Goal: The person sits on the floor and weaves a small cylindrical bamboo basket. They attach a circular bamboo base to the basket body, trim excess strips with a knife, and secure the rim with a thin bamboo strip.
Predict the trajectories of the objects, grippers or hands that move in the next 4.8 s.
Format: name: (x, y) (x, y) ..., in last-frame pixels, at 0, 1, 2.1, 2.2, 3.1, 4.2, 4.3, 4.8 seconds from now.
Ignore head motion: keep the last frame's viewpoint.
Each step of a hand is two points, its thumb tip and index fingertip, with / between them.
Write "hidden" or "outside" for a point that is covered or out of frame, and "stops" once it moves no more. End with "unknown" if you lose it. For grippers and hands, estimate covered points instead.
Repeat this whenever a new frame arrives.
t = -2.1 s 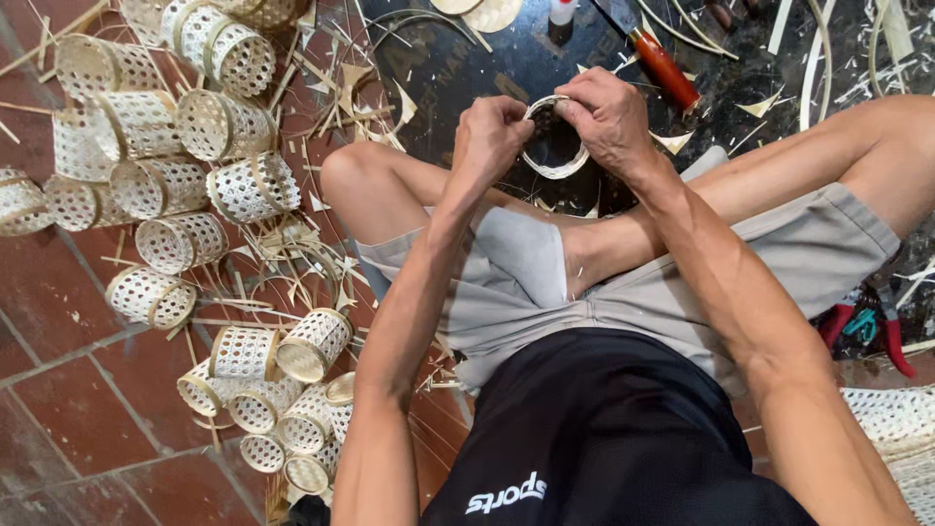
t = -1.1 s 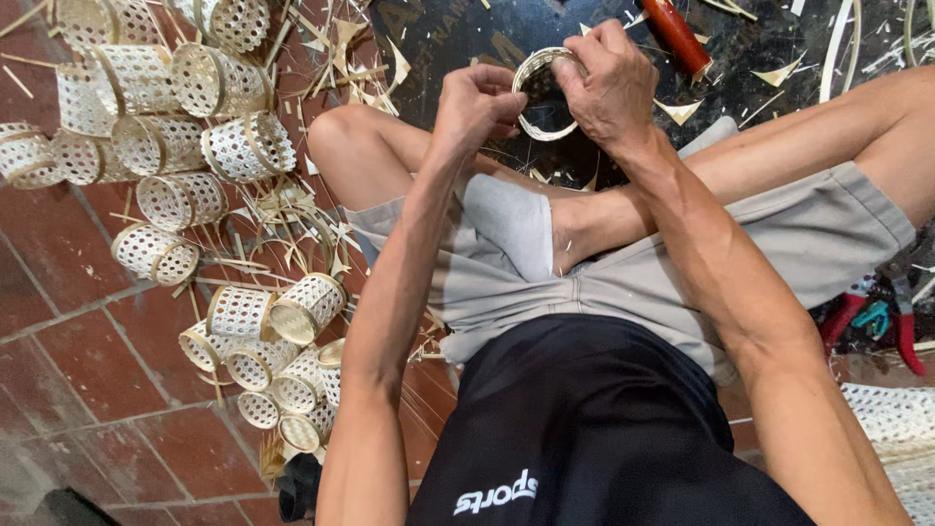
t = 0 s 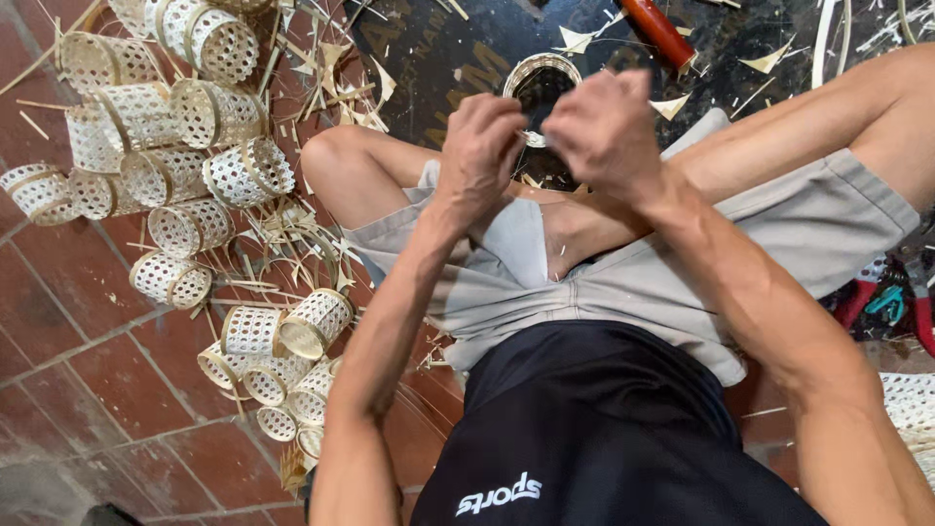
cylindrical woven bamboo basket body: (542, 99) (482, 175) (502, 188) (499, 190) (490, 217) (481, 209) (483, 206) (477, 185)
left hand: (516, 132)/(516, 109) (487, 239)/(494, 214) (508, 252)/(511, 228) (505, 252)/(508, 228) (489, 288)/(496, 261) (494, 251)/(479, 251) (495, 250)/(481, 249) (488, 247)/(494, 222)
right hand: (546, 127)/(553, 124) (526, 212)/(523, 197) (546, 164)/(555, 171) (542, 166)/(545, 176) (547, 267)/(527, 248) (507, 237)/(518, 225) (509, 238)/(519, 224) (520, 230)/(500, 212)

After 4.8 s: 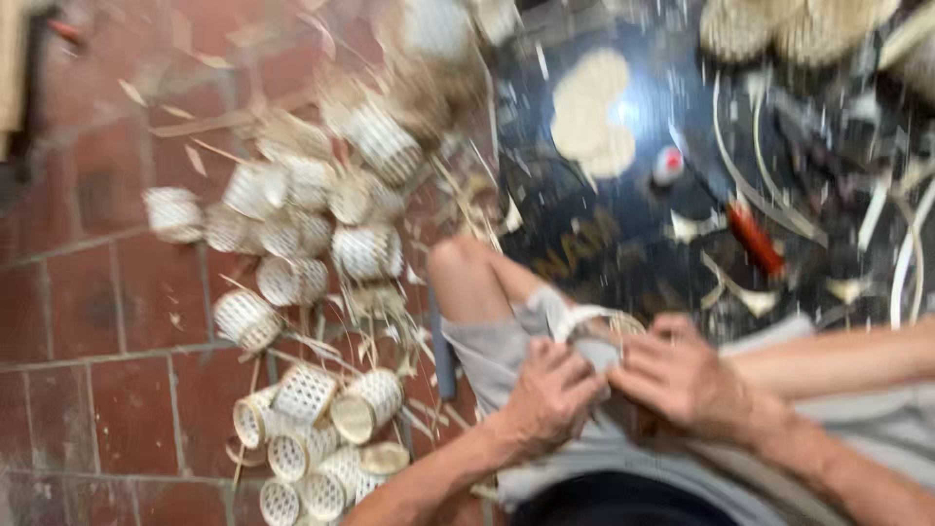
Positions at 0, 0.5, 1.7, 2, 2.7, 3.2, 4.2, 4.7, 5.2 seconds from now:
cylindrical woven bamboo basket body: (599, 339) (617, 303) (639, 286) (645, 284) (626, 308) (625, 310) (628, 301) (623, 276) (631, 281)
round woven bamboo base: (583, 127) (583, 127) (583, 127) (583, 127) (583, 127) (583, 127) (583, 127) (580, 118) (600, 181)
left hand: (592, 397)/(607, 376) (592, 365)/(608, 348) (604, 292)/(609, 267) (602, 285)/(604, 265) (617, 280)/(621, 269) (616, 281)/(611, 279) (618, 277)/(625, 263) (602, 256)/(599, 246) (600, 261)/(604, 249)
right hand: (634, 392)/(620, 371) (666, 345)/(656, 334) (672, 294)/(673, 272) (675, 304)/(691, 277) (638, 293)/(647, 277) (635, 284)/(649, 286) (646, 276)/(647, 269) (579, 132)/(600, 110) unknown

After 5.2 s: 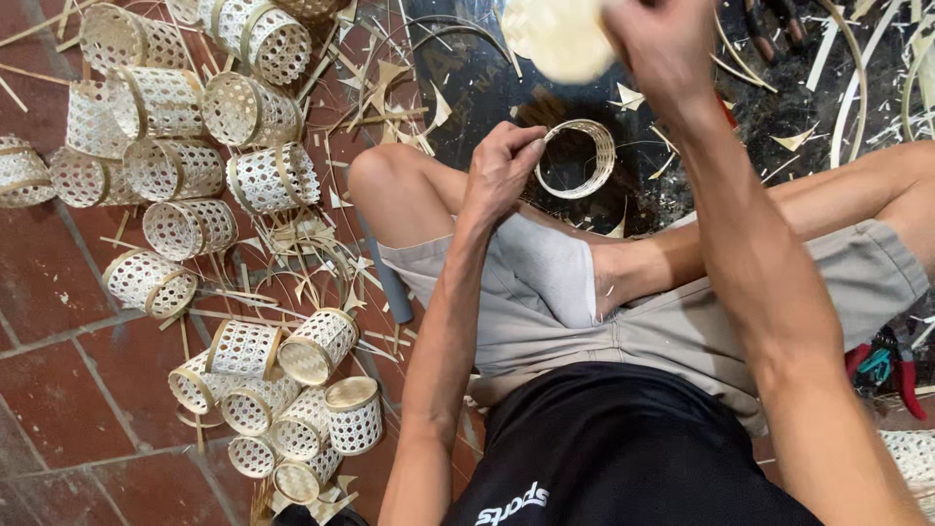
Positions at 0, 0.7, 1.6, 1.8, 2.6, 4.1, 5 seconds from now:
cylindrical woven bamboo basket body: (574, 159) (575, 165) (569, 160) (570, 159) (568, 153) (565, 142) (573, 149)
round woven bamboo base: (528, 42) (576, 162) (572, 159) (573, 156) (571, 153) (569, 138) (575, 146)
left hand: (539, 142)/(542, 128) (545, 154)/(545, 135) (550, 172)/(540, 117) (557, 176)/(540, 121) (556, 166)/(537, 135) (552, 165)/(529, 113) (545, 155)/(543, 116)

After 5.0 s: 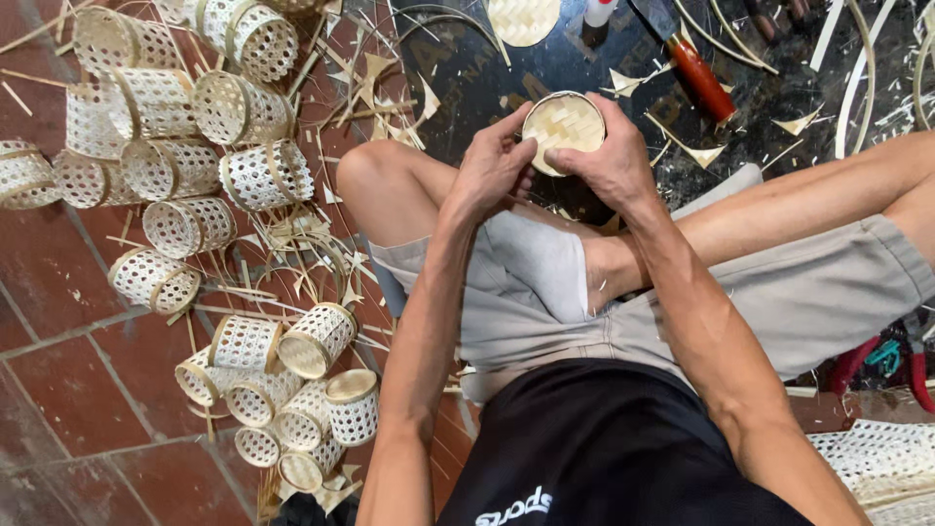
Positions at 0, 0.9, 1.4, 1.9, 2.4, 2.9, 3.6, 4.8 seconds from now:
cylindrical woven bamboo basket body: (564, 136) (556, 153) (501, 265) (523, 292) (540, 279) (546, 289) (548, 275) (552, 236)
round woven bamboo base: (564, 133) (596, 148) (522, 244) (551, 291) (543, 290) (548, 296) (551, 282) (554, 269)
left hand: (535, 144)/(534, 102) (518, 173)/(505, 129) (484, 291)/(497, 240) (489, 318)/(520, 263) (502, 258)/(501, 227) (524, 277)/(519, 247) (526, 269)/(517, 225) (518, 278)/(501, 250)
right hand: (551, 150)/(587, 90) (614, 138)/(596, 132) (510, 254)/(496, 213) (522, 309)/(495, 243) (535, 259)/(539, 241) (533, 269)/(523, 245) (552, 249)/(538, 227) (604, 269)/(608, 237)

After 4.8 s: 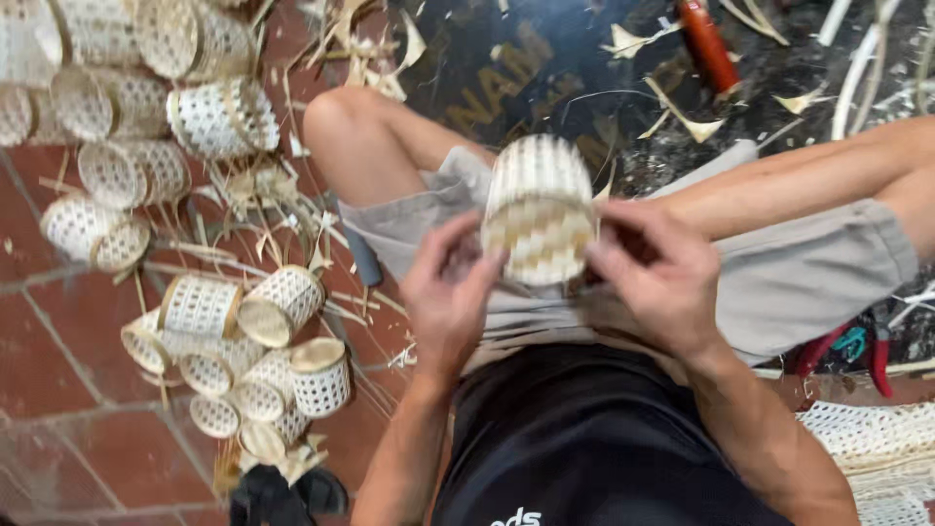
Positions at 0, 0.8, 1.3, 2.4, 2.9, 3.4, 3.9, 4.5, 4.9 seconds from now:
cylindrical woven bamboo basket body: (539, 205) (572, 92) (568, 90) (582, 70) stops
round woven bamboo base: (539, 241) (570, 90) (564, 89) (583, 67) stops
thin curved bamboo strip: outside outside outside (495, 165) (510, 150) (477, 178) (440, 222) (445, 235) (520, 201)
dark metal pliers: outside outside outside outside outside (663, 197) (576, 257) (577, 258) (682, 229)
left hand: (501, 249)/(483, 217) (535, 100)/(528, 92) (536, 98)/(526, 89) (422, 165)/(449, 156) (529, 170)/(536, 157) (566, 182)/(568, 169) (522, 241)/(515, 241) (482, 244)/(472, 243) (383, 170)/(415, 151)
right hand: (592, 243)/(599, 208) (600, 100)/(608, 62) outside (612, 120)/(611, 115) outside (660, 231)/(665, 219) (602, 279)/(608, 278) (606, 276)/(603, 271) (642, 228)/(636, 214)

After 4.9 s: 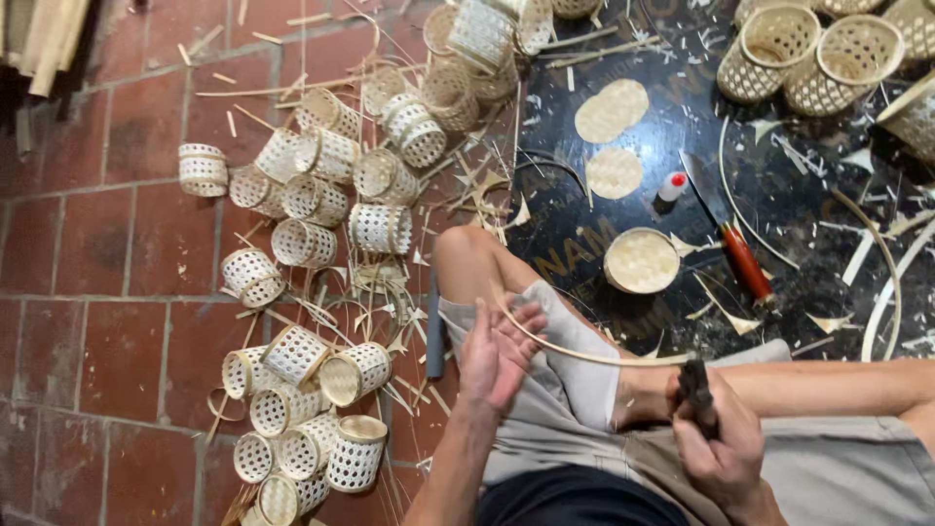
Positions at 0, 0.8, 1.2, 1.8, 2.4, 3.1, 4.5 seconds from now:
thin curved bamboo strip: (581, 355) (553, 326) (541, 338) (520, 370) (519, 376) (539, 336) (651, 250)
dark metal pliers: (698, 397) (694, 369) (672, 368) (642, 420) (644, 428) (800, 243) (788, 238)
left hand: (481, 304)/(507, 297) (615, 343)/(630, 325) (617, 349)/(625, 336) (594, 400)/(598, 395) (596, 416)/(593, 407) (421, 331)/(443, 330) (607, 323)/(618, 311)
right hand: (681, 410)/(676, 395) (694, 397)/(702, 384) (684, 402)/(690, 393) (661, 468)/(668, 463) (661, 469)/(656, 459) (812, 272)/(814, 257) (656, 334)/(675, 321)

